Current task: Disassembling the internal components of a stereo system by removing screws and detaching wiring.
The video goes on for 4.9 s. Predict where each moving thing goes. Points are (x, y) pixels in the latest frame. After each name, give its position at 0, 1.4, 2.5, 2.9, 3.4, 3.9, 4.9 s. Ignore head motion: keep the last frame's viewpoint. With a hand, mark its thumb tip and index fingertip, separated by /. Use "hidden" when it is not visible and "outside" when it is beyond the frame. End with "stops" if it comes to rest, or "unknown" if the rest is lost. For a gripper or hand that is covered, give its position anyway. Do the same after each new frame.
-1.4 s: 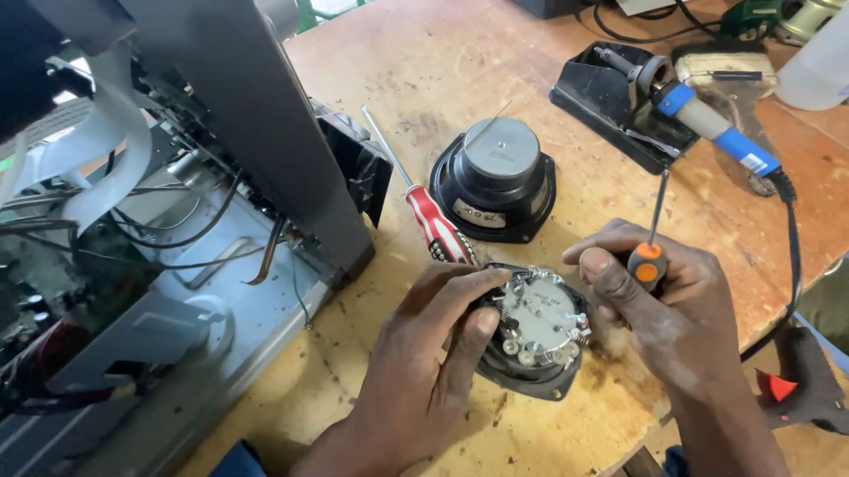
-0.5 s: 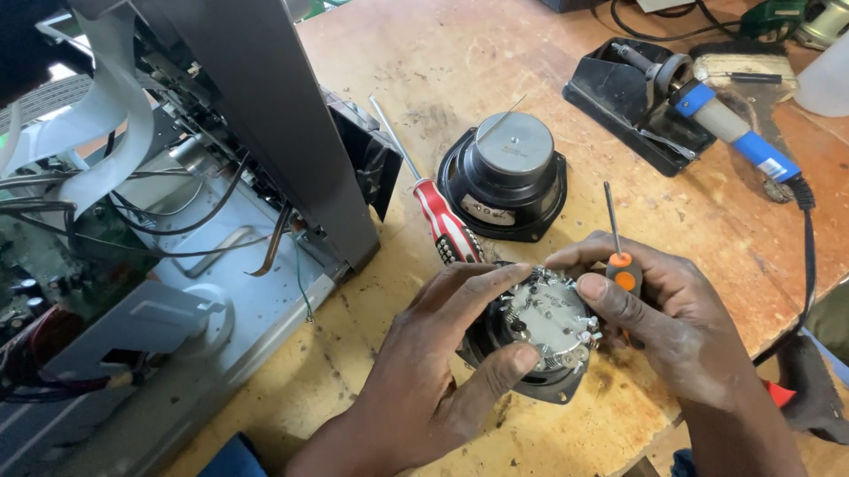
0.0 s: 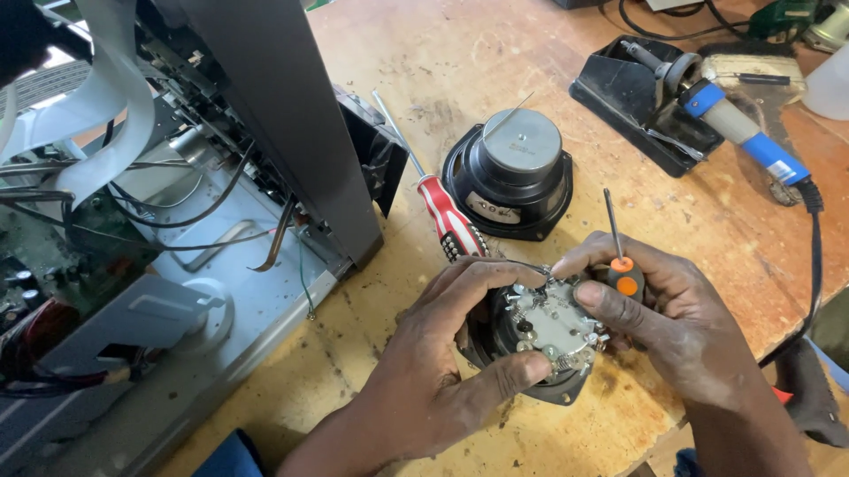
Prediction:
orange and black screwdriver: (622, 268) (635, 260) (643, 322) (557, 352) (443, 391) (371, 416) (389, 426)
left hand: (542, 356)/(542, 282) (497, 326)/(514, 283) (503, 403)/(512, 330) outside/(448, 470) outside/(315, 466) outside/(273, 454) outside
right hand: (580, 291)/(558, 277) (578, 267)/(576, 278) (566, 291)/(582, 319) (537, 324)/(518, 387) (401, 377)/(404, 372) (367, 428)/(355, 376) (392, 281)/(402, 256)

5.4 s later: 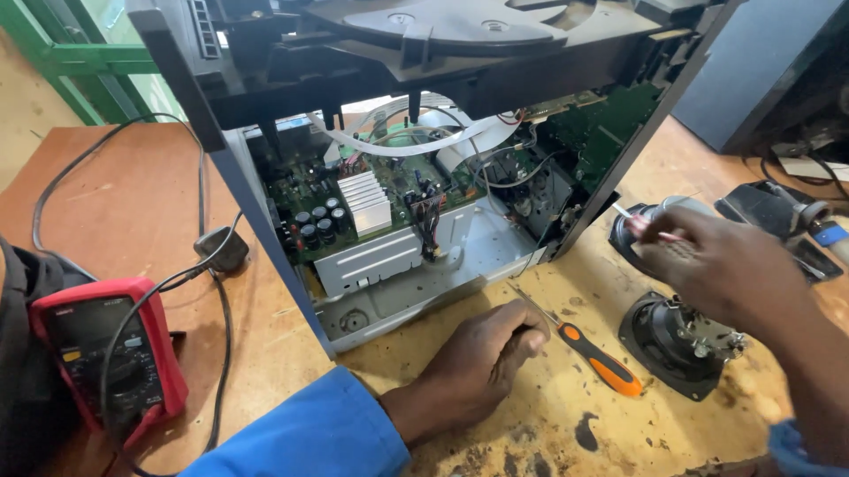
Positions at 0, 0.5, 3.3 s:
stars-and-stripes screwdriver: (642, 231) hidden (716, 313)
left hand: (541, 332)/(541, 348) (525, 264)/(529, 284) (640, 70)/(614, 76)

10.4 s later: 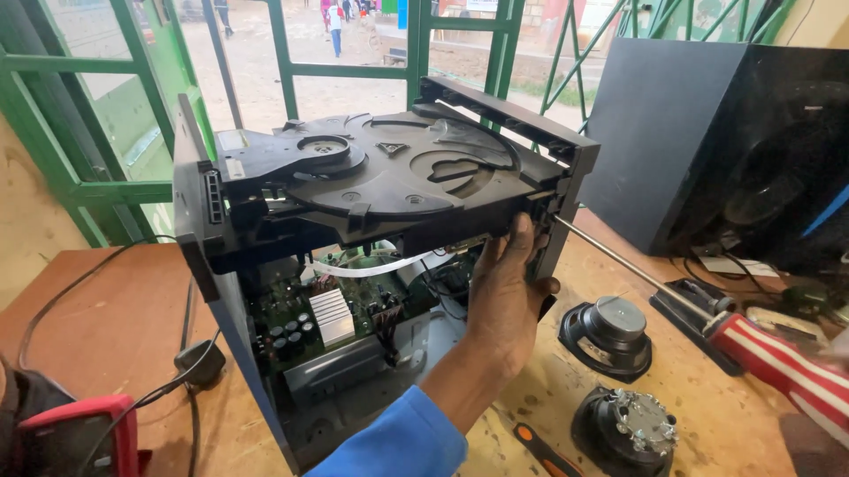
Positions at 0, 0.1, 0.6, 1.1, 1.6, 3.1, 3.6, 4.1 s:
stars-and-stripes screwdriver: hidden hidden (735, 315) (747, 322) (739, 326) hidden (743, 330) (757, 337)
left hand: (526, 224)/(527, 223) (523, 223)/(528, 223) (520, 215)/(532, 225) (530, 220)/(541, 220) (534, 229)/(548, 224) (529, 211)/(531, 232) (528, 224)/(544, 221) (610, 277)/(598, 297)

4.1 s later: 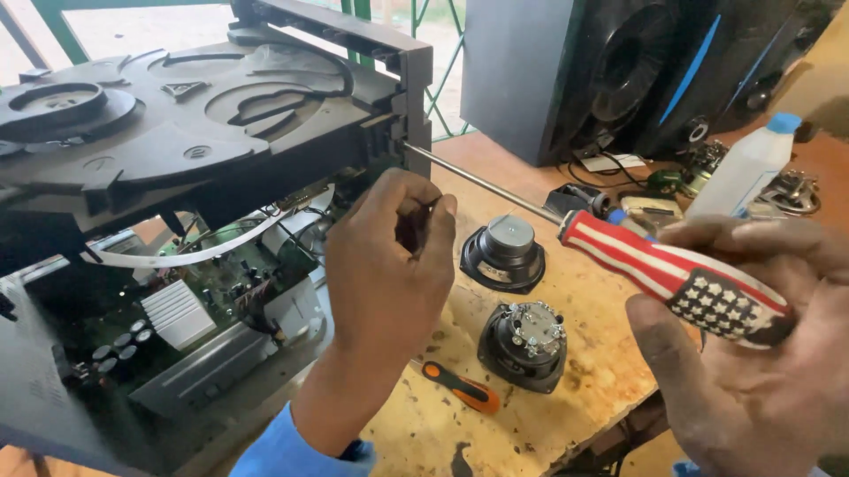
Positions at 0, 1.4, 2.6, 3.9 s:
stars-and-stripes screwdriver: (586, 233) (586, 240) (684, 303) (662, 312)
left hand: (445, 200)/(438, 225) (408, 162)/(400, 158) (503, 226)/(511, 229) (526, 325)/(531, 331)
right hand: (643, 296)/(743, 232) (636, 282)/(698, 230) (730, 353)/(763, 327) (697, 345)/(732, 324)

